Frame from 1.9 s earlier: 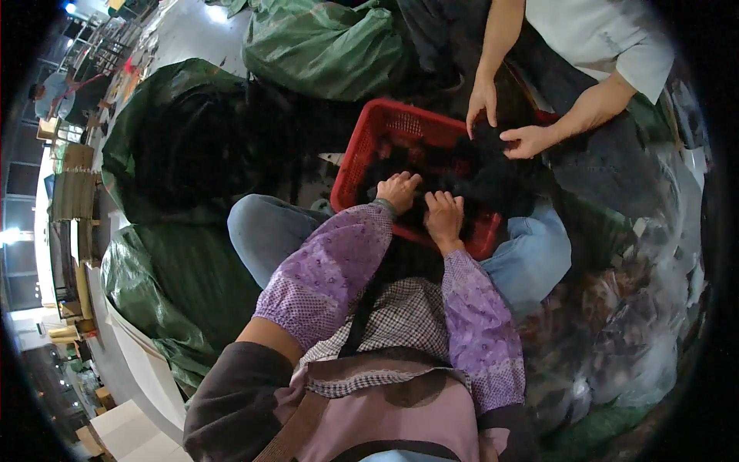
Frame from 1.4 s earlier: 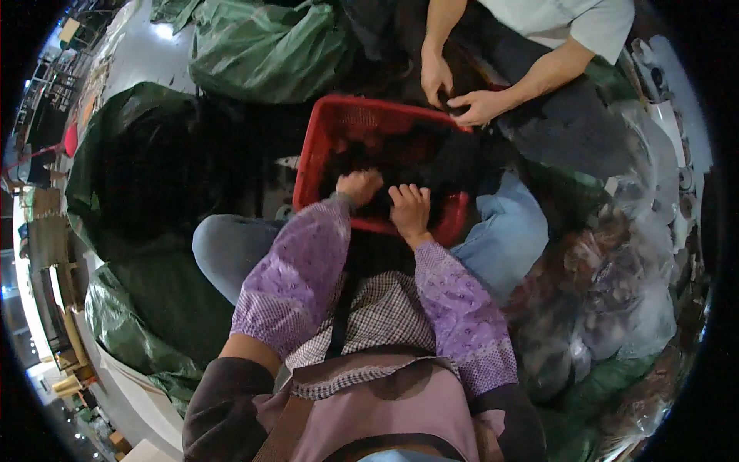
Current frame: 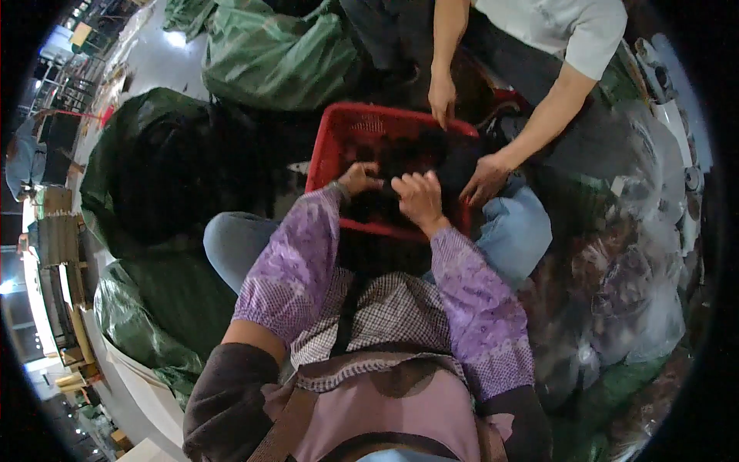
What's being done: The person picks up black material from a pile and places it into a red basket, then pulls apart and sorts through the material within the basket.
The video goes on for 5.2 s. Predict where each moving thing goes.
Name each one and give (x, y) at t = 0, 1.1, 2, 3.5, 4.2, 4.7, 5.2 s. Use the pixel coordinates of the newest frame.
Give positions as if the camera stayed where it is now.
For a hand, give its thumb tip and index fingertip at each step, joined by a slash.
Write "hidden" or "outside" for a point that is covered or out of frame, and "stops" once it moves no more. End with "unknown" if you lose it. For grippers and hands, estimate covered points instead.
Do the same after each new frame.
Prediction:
bundle of black hair-like fiber: (387, 188) (388, 174) (399, 189) (397, 182) (387, 173) (370, 157) (384, 174)
left hand: (379, 181)/(378, 175) (374, 147)/(364, 151) (381, 167)/(379, 163) (410, 183)/(394, 180) (394, 171)/(385, 169) (382, 156)/(365, 153) (370, 161)/(379, 159)
right hand: (403, 189)/(400, 189) (419, 232)/(423, 216) (439, 227)/(441, 217) (405, 179)/(413, 181) (412, 173)/(411, 188) (434, 177)/(443, 191) (381, 186)/(393, 179)

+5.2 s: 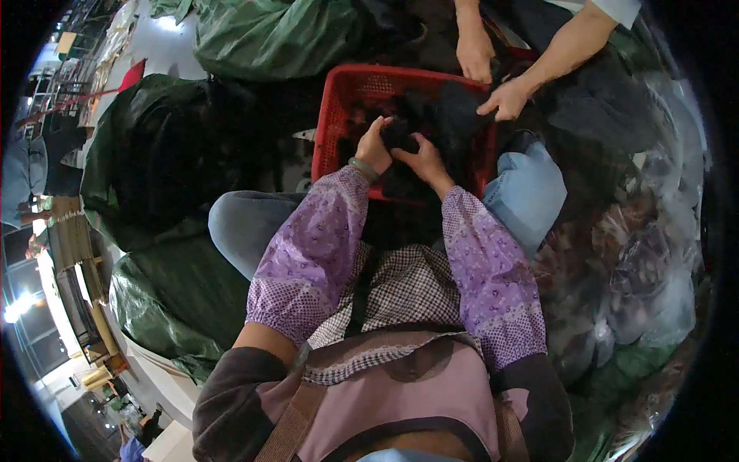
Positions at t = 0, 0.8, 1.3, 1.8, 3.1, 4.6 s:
bundle of black hair-like fiber: (397, 136) (407, 142) (411, 142) (418, 138) (435, 140) (427, 144)
left hand: (381, 123)/(390, 121) (395, 132)/(398, 123) (400, 136)/(395, 127) (405, 133)/(407, 133) (429, 148)/(422, 138) (422, 139)/(427, 148)
right hand: (394, 151)/(407, 142) (398, 150)/(409, 135) (401, 150)/(410, 139) (415, 134)/(422, 128) (440, 136)/(432, 138) (419, 137)/(430, 142)

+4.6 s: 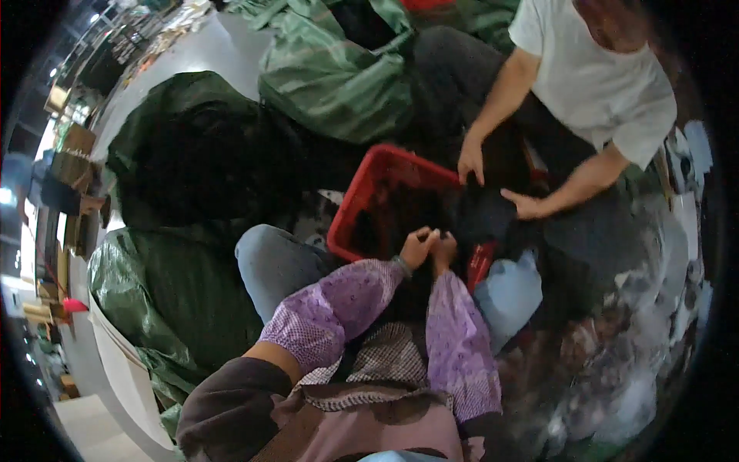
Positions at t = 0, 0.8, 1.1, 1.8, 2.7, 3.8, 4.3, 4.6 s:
bundle of black hair-like fiber: (436, 238) (453, 237) (442, 225) (436, 231) (417, 220) (427, 233) (424, 236) (417, 234)
left hand: (435, 234)/(437, 242) (411, 203)/(411, 213) (421, 211)/(419, 206) (428, 250)/(429, 236) (416, 231)/(412, 215) (429, 248)/(419, 236) (422, 248)/(421, 242) (420, 238)/(422, 238)
right hand: (431, 230)/(438, 237) (451, 224)/(449, 223) (447, 218)/(442, 218) (441, 217)/(444, 224) (456, 208)/(451, 219) (436, 213)/(434, 218) (429, 240)/(429, 228) (426, 247)/(425, 226)

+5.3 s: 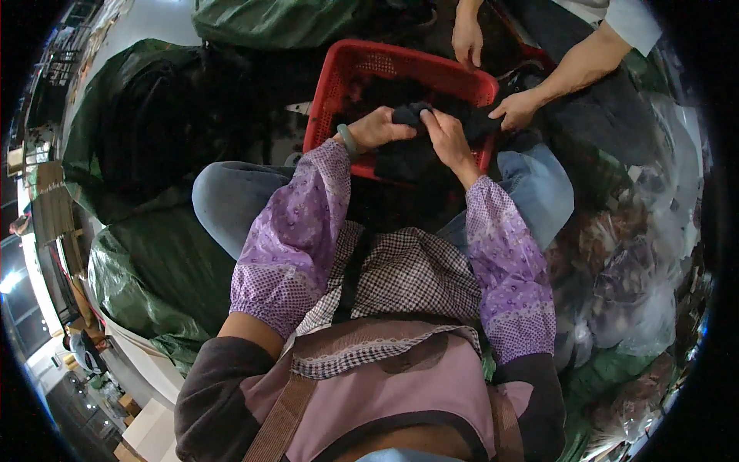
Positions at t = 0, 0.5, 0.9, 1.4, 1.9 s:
bundle of black hair-like fiber: (410, 117) (414, 117) (407, 121) (409, 140) (393, 118)
left hand: (414, 136)/(415, 135) (419, 131)/(416, 135) (411, 130)/(397, 128) (414, 147)/(399, 138) (403, 122)/(400, 124)
right hand: (424, 113)/(420, 113) (422, 122)/(419, 112) (412, 116)/(414, 120) (435, 114)/(448, 106) (417, 102)/(397, 120)

